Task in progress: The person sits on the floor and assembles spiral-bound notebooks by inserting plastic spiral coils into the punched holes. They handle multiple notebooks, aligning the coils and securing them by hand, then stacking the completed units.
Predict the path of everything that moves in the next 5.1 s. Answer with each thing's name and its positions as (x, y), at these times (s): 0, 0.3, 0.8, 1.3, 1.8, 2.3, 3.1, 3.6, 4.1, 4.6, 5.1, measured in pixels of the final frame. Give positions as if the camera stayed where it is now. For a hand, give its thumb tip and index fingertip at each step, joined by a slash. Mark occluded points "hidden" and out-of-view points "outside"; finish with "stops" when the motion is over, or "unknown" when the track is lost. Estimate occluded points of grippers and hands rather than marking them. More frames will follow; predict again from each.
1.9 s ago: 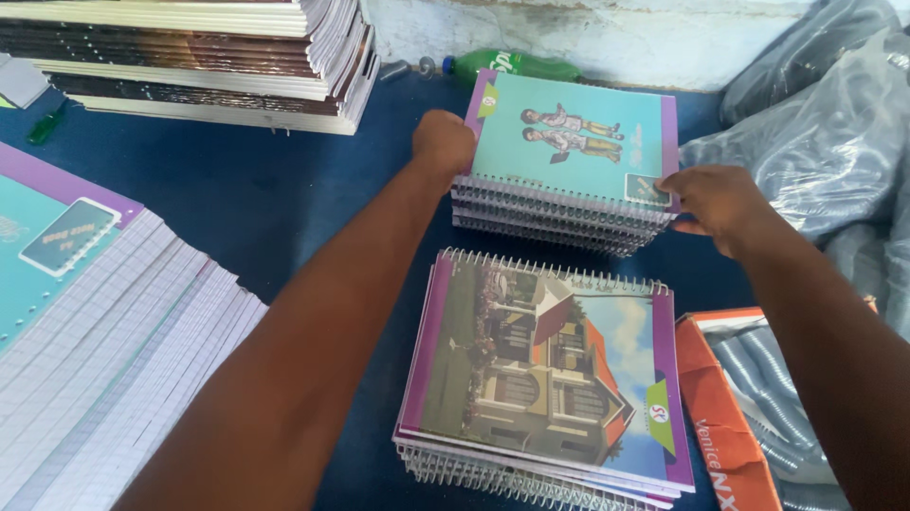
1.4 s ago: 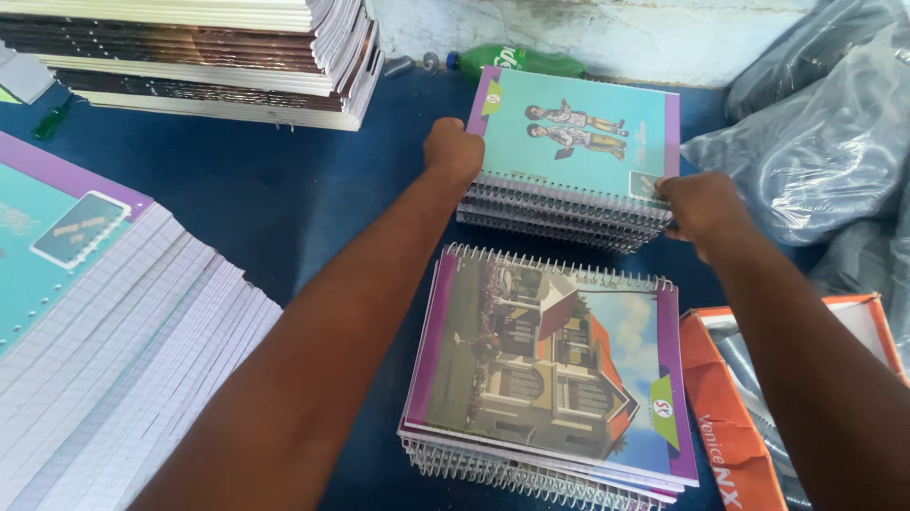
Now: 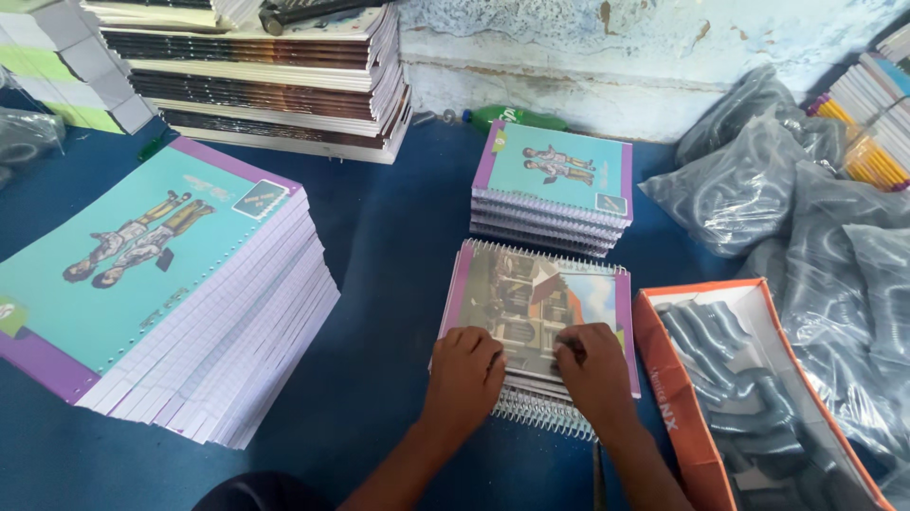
teal hole-punched unbound notebook: (142, 244) (142, 244) (142, 244) (142, 244) (142, 244) (142, 244) (191, 222) stops
left hand: (502, 358)/(500, 351) (499, 361)/(496, 353) (440, 379)/(438, 347) (238, 397)/(236, 373) (96, 443)/(71, 424) (63, 406)/(57, 393) (47, 406)/(51, 385) (53, 412)/(50, 389) (54, 408)/(56, 384) (47, 404)/(56, 385) (47, 402)/(56, 384)
right hand: (560, 347)/(562, 338) (558, 348)/(560, 339) (549, 348)/(552, 340) (429, 330)/(440, 307) (116, 388)/(132, 327) (59, 418)/(75, 343) (82, 405)/(70, 342) (80, 403)/(73, 342) (78, 404)/(71, 342) (80, 400)/(73, 338) (75, 395)/(71, 332)

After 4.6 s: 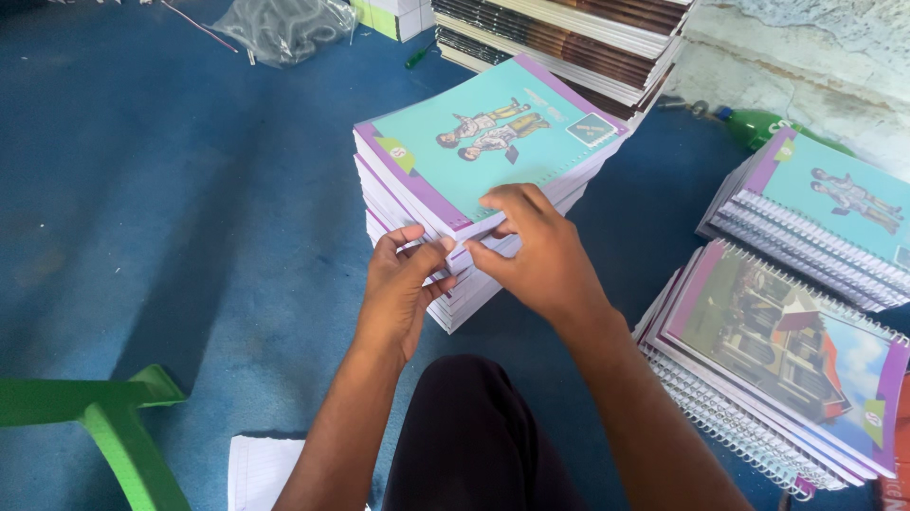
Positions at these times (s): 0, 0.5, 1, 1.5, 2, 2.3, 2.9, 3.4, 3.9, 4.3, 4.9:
left hand: (444, 240)/(422, 229) (445, 239)/(423, 228) (447, 241)/(425, 229) (450, 247)/(426, 228) (452, 247)/(427, 228) (451, 247)/(426, 228) (445, 252)/(423, 230) (450, 257)/(436, 234) (447, 209)/(456, 222) (428, 168)/(454, 177) (436, 154)/(450, 164)
right hand: (469, 247)/(485, 196) (471, 241)/(485, 191) (474, 239)/(486, 191) (473, 238)/(488, 190) (473, 238)/(488, 191) (473, 238)/(486, 190) (473, 237)/(486, 190) (472, 234)/(485, 189) (475, 224)/(486, 184) (472, 211)/(490, 177) (483, 232)/(497, 182)

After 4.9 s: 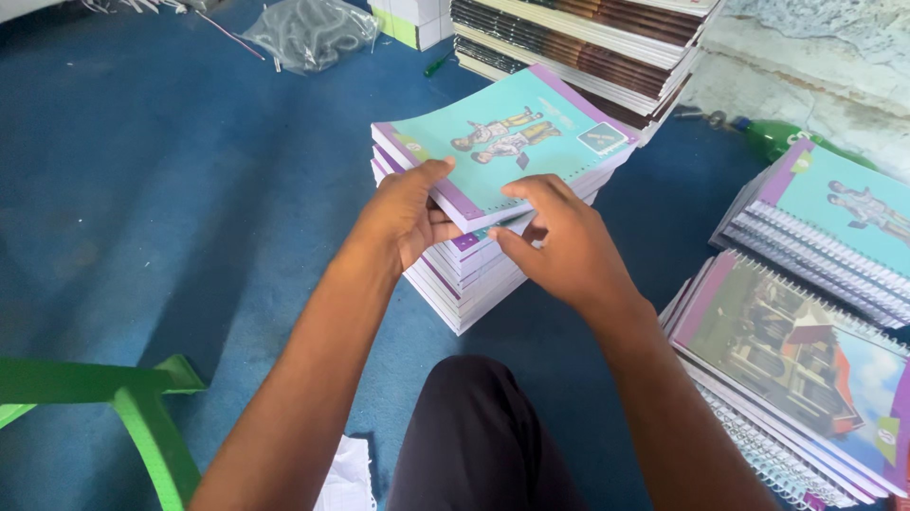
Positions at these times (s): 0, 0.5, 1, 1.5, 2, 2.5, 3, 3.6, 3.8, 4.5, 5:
teal hole-punched unbound notebook: (505, 138) (500, 138) (603, 111) (792, 300) (801, 404) (781, 441) (767, 446) (783, 455) (779, 451) (774, 444) (826, 437)
left hand: (449, 161)/(463, 170) (447, 174)/(438, 162) (499, 167)/(492, 149) (658, 299)/(656, 260) (683, 374)/(687, 351) (663, 396)/(673, 373) (671, 407)/(670, 352) (673, 399)/(677, 368) (676, 400)/(678, 370) (663, 396)/(624, 343) (750, 391)/(741, 353)
right hand: (493, 235)/(508, 187) (565, 237)/(571, 209) (755, 233)/(724, 230) outside/(896, 316) outside/(899, 442) outside/(876, 502) outside/(843, 507) outside (797, 450)/(848, 370) (808, 442)/(811, 407) outside

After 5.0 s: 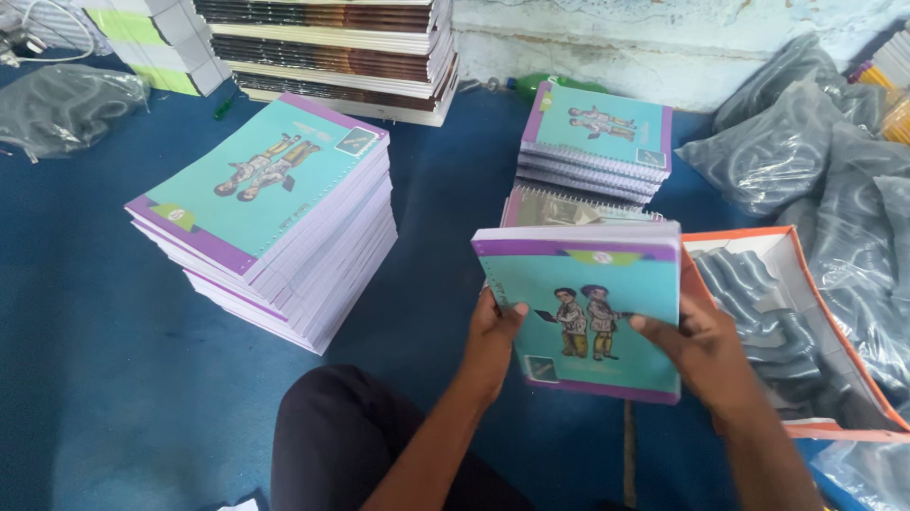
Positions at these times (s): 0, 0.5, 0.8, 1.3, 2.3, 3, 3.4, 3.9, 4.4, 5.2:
teal hole-punched unbound notebook: (587, 315) (603, 330) (606, 336) (602, 326) (599, 265) (584, 264) (582, 265) (594, 262) stops
left hand: (525, 303)/(519, 275) (539, 321)/(533, 306) (542, 328)/(529, 302) (540, 315)/(534, 300) (571, 299)/(561, 302) (567, 300)/(554, 301) (569, 299)/(557, 302) (575, 337)/(560, 334) (580, 360)/(579, 363) (589, 367)/(587, 372)
right hand: (639, 323)/(638, 302) (631, 349)/(637, 329) (624, 356)/(633, 339) (620, 346)/(630, 327) (609, 232)/(602, 191) (588, 235)/(569, 199) (586, 242)/(574, 198) (648, 215)/(671, 198) (769, 298)/(778, 312) (739, 358)/(761, 339)

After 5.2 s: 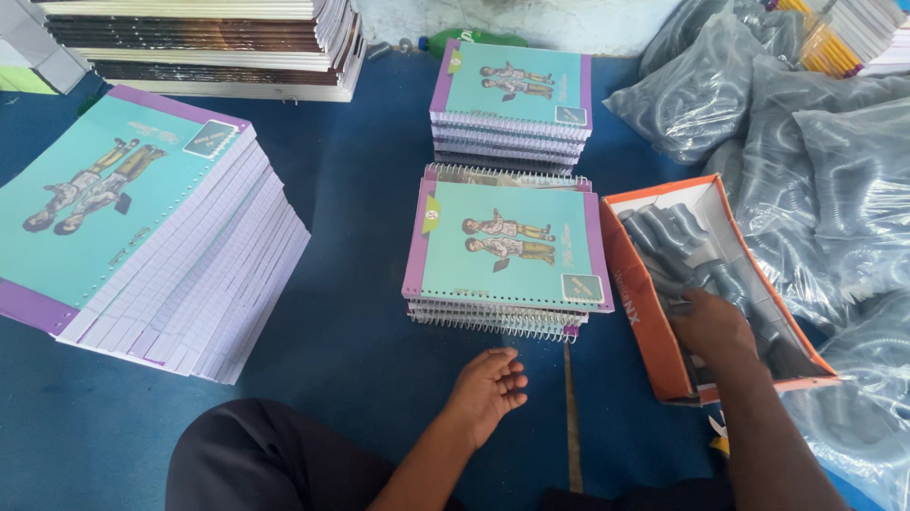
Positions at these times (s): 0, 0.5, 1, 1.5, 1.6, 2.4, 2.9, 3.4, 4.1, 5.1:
clear grey plastic spiral coil: hidden (706, 280) (711, 260) (548, 319) (536, 317) (466, 366) (471, 359) (481, 371) (473, 363) (461, 361)
left hand: (512, 353)/(512, 358) (510, 354)/(513, 360) (519, 352)/(525, 357) (532, 328)/(535, 299) (525, 339)/(528, 307) (477, 383)/(472, 346) (470, 374)/(477, 341) (479, 392)/(482, 357) (480, 381)/(476, 352) (452, 366)/(453, 354)
right hand: (664, 319)/(685, 296) (695, 284)/(711, 277) (750, 243)/(717, 232) (570, 317)/(561, 301) (547, 336)/(540, 311) (493, 375)/(489, 364) (512, 364)/(498, 356) (504, 376)/(496, 365) (514, 357)/(499, 357) (494, 363)/(482, 360)

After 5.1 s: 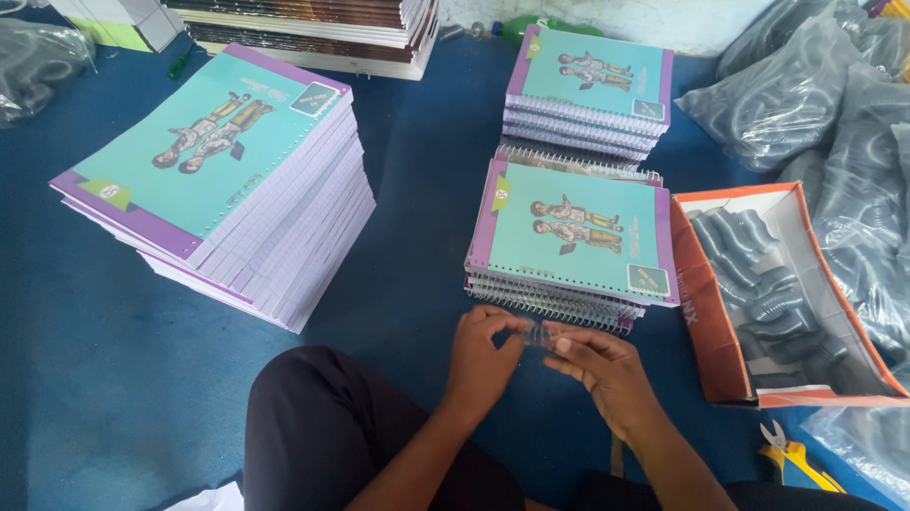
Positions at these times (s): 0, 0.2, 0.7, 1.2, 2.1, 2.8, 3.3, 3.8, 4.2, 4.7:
clear grey plastic spiral coil: (532, 335) (534, 334) (535, 323) (515, 308) (533, 344) (510, 307) (507, 304) (531, 330) (525, 327) (514, 323)
left hand: (523, 339)/(524, 328) (529, 339)/(525, 334) (508, 330)/(500, 331) (454, 310)/(453, 306) (526, 349)/(515, 350) (484, 314)/(479, 314) (439, 296)/(433, 295) (516, 330)/(505, 327) (514, 329)/(504, 329) (536, 344)/(523, 343)
right hand: (566, 340)/(552, 337) (564, 337)/(551, 334) (604, 324)/(600, 334) (675, 324)/(668, 327) (565, 345)/(561, 350) (654, 330)/(652, 335) (692, 335)/(692, 337) (576, 341)/(575, 348) (563, 341)/(561, 332) (547, 345)/(549, 339)

